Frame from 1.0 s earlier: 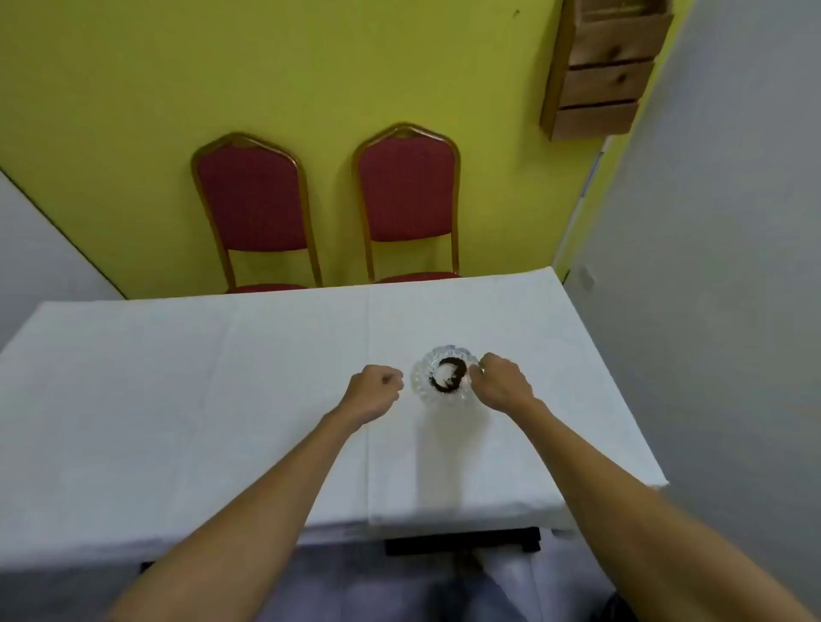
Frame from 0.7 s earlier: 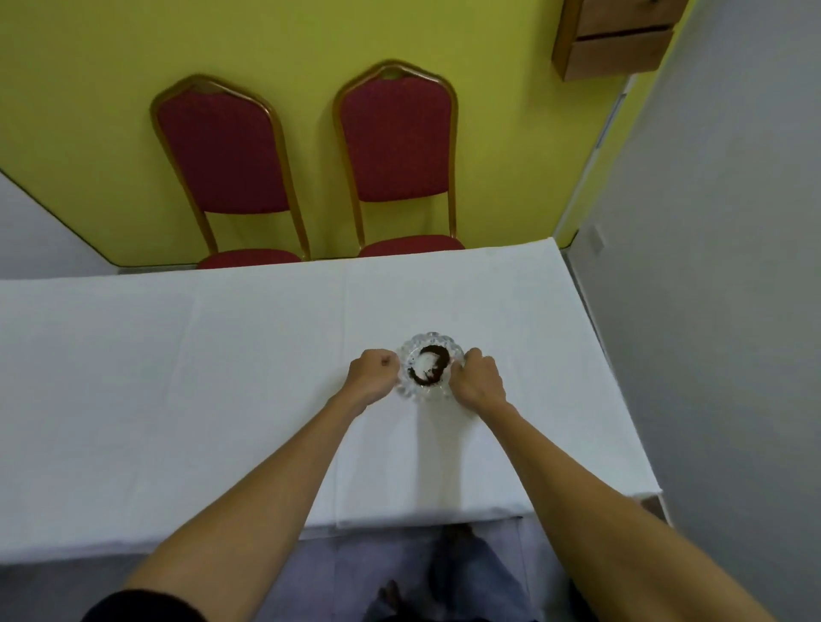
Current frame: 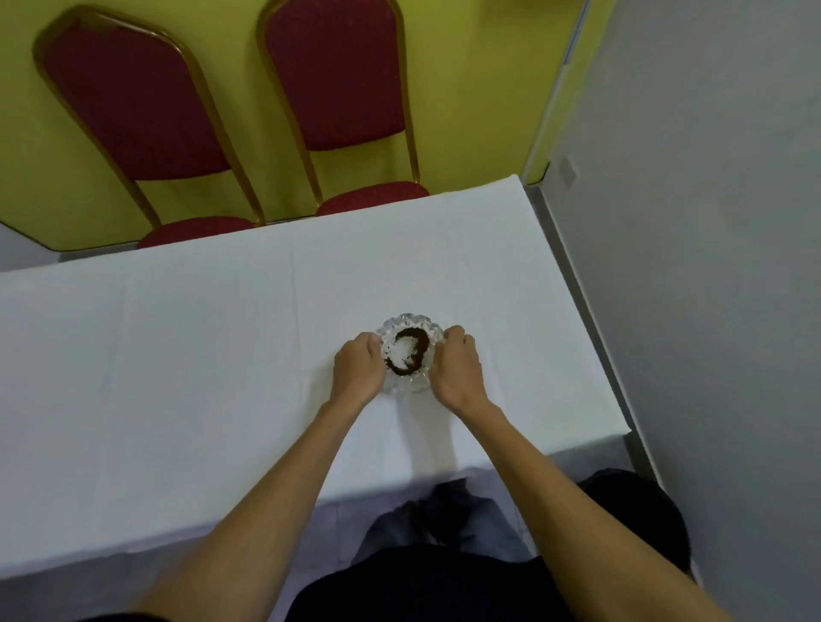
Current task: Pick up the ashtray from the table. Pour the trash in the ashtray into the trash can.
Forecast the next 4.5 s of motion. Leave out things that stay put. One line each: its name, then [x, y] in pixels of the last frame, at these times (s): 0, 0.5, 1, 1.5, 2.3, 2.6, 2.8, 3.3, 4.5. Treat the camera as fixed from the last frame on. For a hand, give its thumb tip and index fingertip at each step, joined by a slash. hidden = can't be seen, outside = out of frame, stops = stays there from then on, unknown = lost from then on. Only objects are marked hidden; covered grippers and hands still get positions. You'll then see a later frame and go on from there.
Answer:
clear glass ashtray: [408, 351] [508, 433] [698, 595] [724, 607] [605, 531] [605, 521] [611, 524] [595, 517] [606, 517]
left hand: [368, 337]/[376, 360] [483, 395]/[481, 419] [701, 553]/[694, 574] [733, 567]/[725, 562] [610, 512]/[598, 515] [606, 491]/[612, 481] [598, 490]/[606, 473] [599, 491]/[604, 472] [604, 497]/[610, 480]
right hand: [445, 352]/[444, 343] [554, 450]/[550, 444] outside outside [608, 557]/[613, 553] [605, 544]/[610, 538] [614, 537]/[617, 536] [605, 529]/[603, 528] [619, 529]/[609, 527]

